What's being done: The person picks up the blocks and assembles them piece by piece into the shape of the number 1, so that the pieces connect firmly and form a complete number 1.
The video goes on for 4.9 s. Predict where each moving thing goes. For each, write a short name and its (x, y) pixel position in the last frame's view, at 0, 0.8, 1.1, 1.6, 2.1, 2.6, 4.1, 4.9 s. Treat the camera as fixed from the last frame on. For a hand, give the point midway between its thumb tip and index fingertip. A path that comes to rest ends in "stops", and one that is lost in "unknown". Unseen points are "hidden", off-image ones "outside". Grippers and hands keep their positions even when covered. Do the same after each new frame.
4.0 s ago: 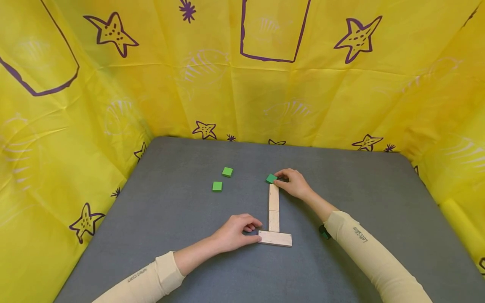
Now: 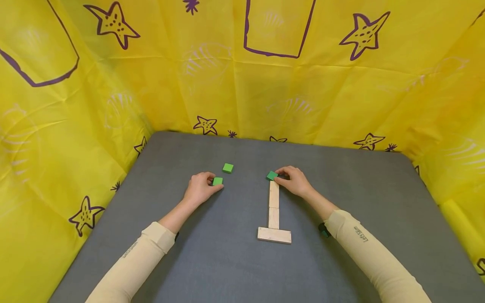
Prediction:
light green square block: (217, 182) (217, 182) (218, 181) (222, 183) (230, 184) (239, 184) (259, 181) (263, 180)
left hand: (216, 183) (216, 182) (216, 182) (220, 184) (228, 184) (238, 184) (258, 181) (262, 180)

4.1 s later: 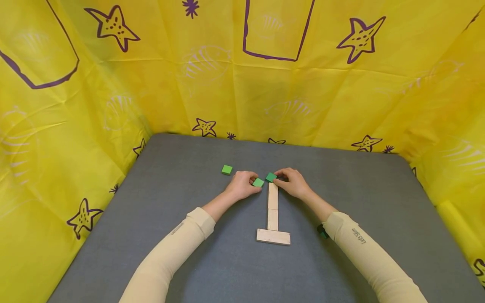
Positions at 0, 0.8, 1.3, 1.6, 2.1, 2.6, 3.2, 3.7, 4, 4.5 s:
left hand: (257, 183) (261, 182) (261, 181) (262, 181) (262, 181) (262, 181) (259, 181) (257, 177) (255, 174) (249, 171)

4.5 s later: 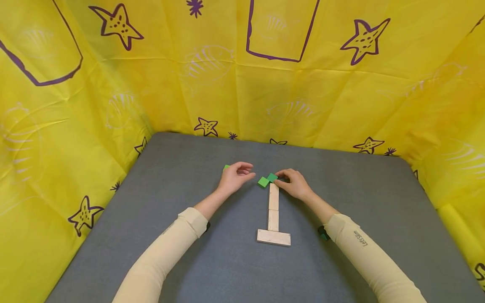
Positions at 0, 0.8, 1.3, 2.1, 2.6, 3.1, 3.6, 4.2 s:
left hand: (251, 171) (234, 165) (227, 164) (225, 168) (226, 168) (226, 169) (227, 169) (231, 169)

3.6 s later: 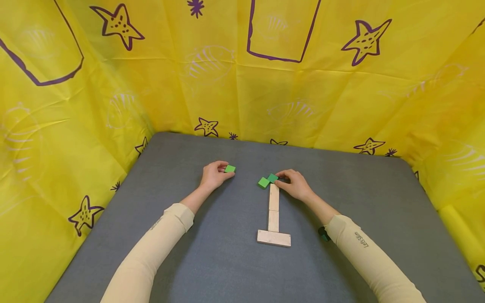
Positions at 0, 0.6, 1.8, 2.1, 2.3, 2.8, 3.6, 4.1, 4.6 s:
light green square block: (230, 169) (233, 169) (247, 178) (249, 180) (251, 181) (253, 184) stops
left hand: (228, 169) (231, 169) (246, 178) (248, 181) (250, 182) (252, 185) stops

